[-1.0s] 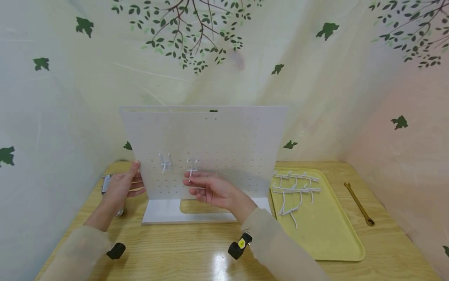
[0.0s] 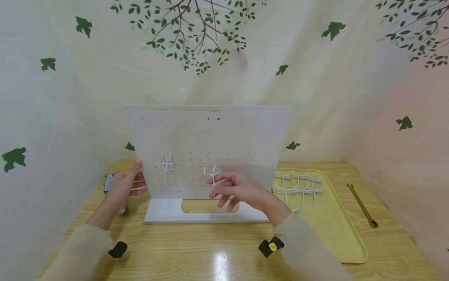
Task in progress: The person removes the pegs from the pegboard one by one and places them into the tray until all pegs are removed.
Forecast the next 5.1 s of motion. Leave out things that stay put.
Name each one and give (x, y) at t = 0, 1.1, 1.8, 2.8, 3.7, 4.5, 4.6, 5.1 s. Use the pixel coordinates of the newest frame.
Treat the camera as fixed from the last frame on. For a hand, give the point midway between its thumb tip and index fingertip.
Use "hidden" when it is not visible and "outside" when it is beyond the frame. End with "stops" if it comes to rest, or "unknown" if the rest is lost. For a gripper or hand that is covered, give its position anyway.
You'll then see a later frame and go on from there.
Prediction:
white pegboard hook: (213, 175) (322, 189) (321, 211) (313, 215) stops
left hand: (145, 169) (142, 181) (144, 175) stops
right hand: (212, 187) (313, 197) (319, 220) (318, 223) (315, 203) (253, 174) (247, 173) (207, 170)

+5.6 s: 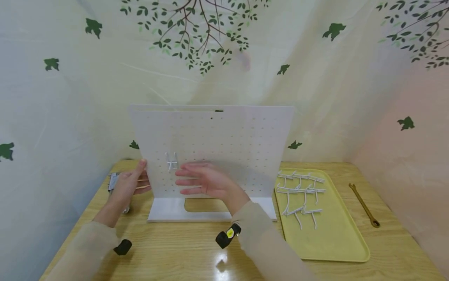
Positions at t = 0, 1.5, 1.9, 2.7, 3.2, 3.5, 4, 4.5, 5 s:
white pegboard hook: (172, 162) (171, 163) (167, 163) (202, 167) (241, 169) (264, 166) (301, 168) (324, 190) (330, 205)
right hand: (183, 168) (165, 168) (163, 171) (200, 179) (237, 180) (259, 178) (296, 179) (322, 198) (329, 214)

